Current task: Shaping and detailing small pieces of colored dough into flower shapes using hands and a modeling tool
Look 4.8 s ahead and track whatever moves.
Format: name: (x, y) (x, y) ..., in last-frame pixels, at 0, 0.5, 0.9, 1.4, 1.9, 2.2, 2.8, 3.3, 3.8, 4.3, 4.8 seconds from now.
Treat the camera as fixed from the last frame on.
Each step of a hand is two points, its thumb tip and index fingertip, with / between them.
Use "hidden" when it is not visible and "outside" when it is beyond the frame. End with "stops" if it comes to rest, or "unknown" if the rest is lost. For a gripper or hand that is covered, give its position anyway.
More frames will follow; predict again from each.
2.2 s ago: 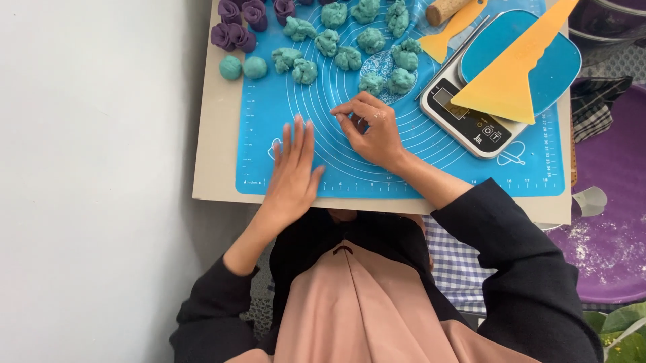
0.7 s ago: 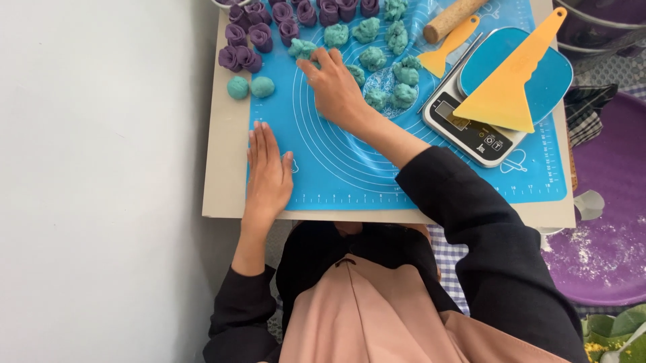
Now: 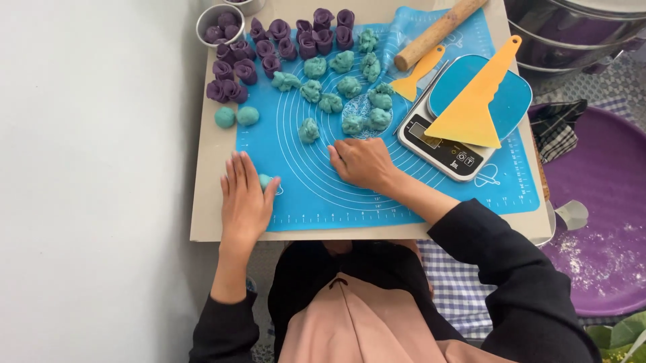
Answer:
smooth teal dough ball: (263, 184) hidden hidden hidden (280, 200) hidden hidden hidden hidden (270, 183) (274, 188)
left hand: (278, 181)/(245, 156) (298, 206)/(287, 176) (300, 152)/(280, 129) (272, 158)/(254, 140) (286, 210)/(268, 188) (310, 174)/(294, 149) (280, 163)/(259, 148) (290, 223)/(287, 196) (306, 172)/(293, 149) (264, 171)/(243, 158) (295, 216)/(297, 186)
right hand: (329, 150)/(345, 159) (327, 160)/(336, 150) (317, 176)/(332, 158) (320, 167)/(323, 151) (323, 164)/(323, 150) stops

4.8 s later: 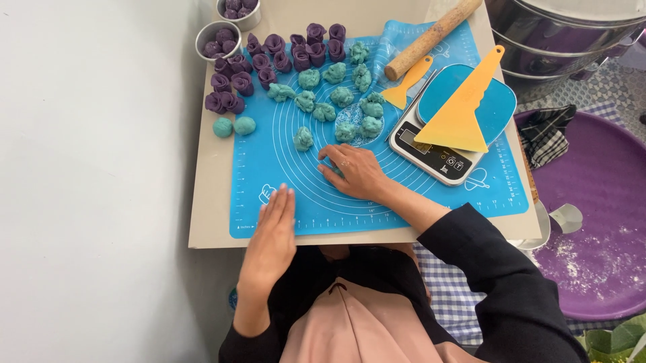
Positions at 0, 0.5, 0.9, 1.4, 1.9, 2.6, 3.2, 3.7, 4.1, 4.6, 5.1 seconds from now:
smooth teal dough ball: (270, 194) (274, 199) (278, 203) hidden hidden hidden (273, 176) (278, 190) (278, 186) (278, 182) (277, 177)
left hand: (290, 221)/(292, 192) (298, 172)/(284, 149) (283, 217)/(270, 192) (306, 214)/(300, 189) (284, 161)/(267, 143) (277, 173)/(256, 151) (276, 180)/(264, 156) (284, 204)/(269, 176) (295, 183)/(290, 157) (278, 178)/(272, 154) (283, 183)/(271, 162)

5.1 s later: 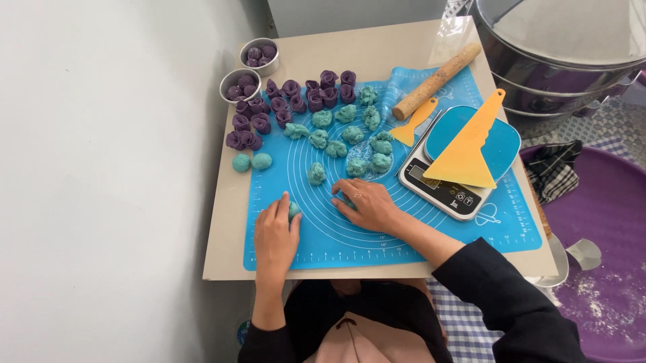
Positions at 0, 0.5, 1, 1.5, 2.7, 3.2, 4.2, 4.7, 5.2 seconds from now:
left hand: (298, 215)/(287, 195) (280, 216)/(280, 194) (271, 205)/(281, 188) (290, 214)/(291, 207) (296, 203)/(294, 207) (277, 208)/(282, 203) (273, 222)/(292, 208) (271, 232)/(290, 211) (281, 227)/(288, 210)

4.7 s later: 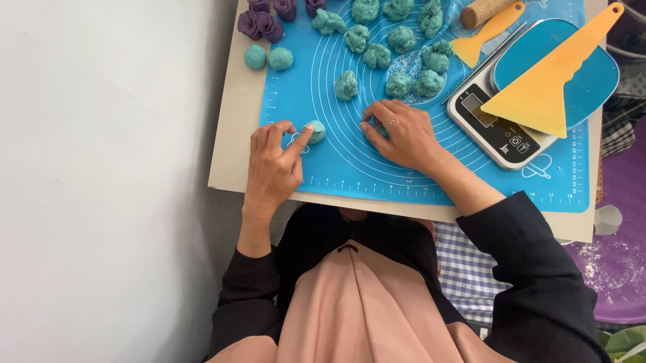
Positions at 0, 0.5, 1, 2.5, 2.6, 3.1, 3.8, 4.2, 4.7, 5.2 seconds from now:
smooth teal dough ball: (315, 132) (315, 133) (315, 130) hidden (292, 147) (292, 146) (292, 145) (294, 144) (294, 143) (301, 142)
left hand: (287, 149)/(312, 129) (298, 145)/(309, 127) (320, 141)/(318, 120) (317, 151)/(306, 111) (298, 160)/(281, 124) (312, 145)/(307, 115) (301, 153)/(279, 145) (287, 154)/(297, 135) (299, 154)/(297, 130) (306, 108)/(281, 66)

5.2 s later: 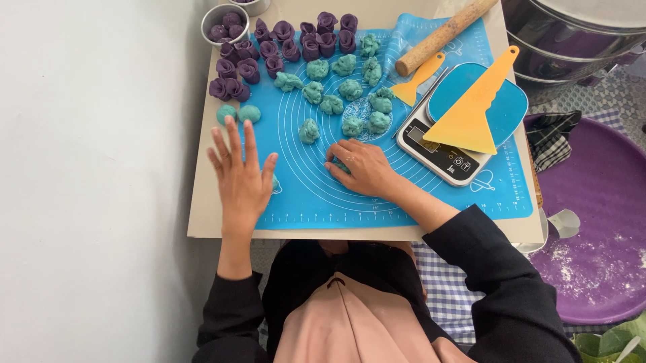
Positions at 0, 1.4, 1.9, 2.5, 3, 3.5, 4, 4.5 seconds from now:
left hand: (274, 153)/(248, 121) (295, 194)/(270, 161) (278, 194)/(281, 176) (282, 199)/(297, 176) (288, 189)/(266, 185) (275, 146)/(260, 115) (328, 186)/(310, 147) (318, 171)/(293, 141)

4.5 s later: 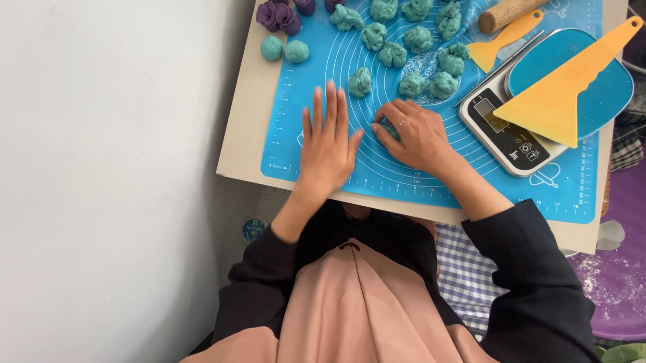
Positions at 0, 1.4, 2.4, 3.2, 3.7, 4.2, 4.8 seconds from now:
smooth teal dough ball: hidden (316, 168) hidden (309, 129) (309, 129) (298, 133) hidden
left hand: (363, 130)/(343, 91) (322, 188)/(311, 153) (339, 120)/(319, 91) (305, 123)/(283, 76) (301, 151)/(290, 138) (306, 148)/(296, 124) (288, 166)/(307, 143)

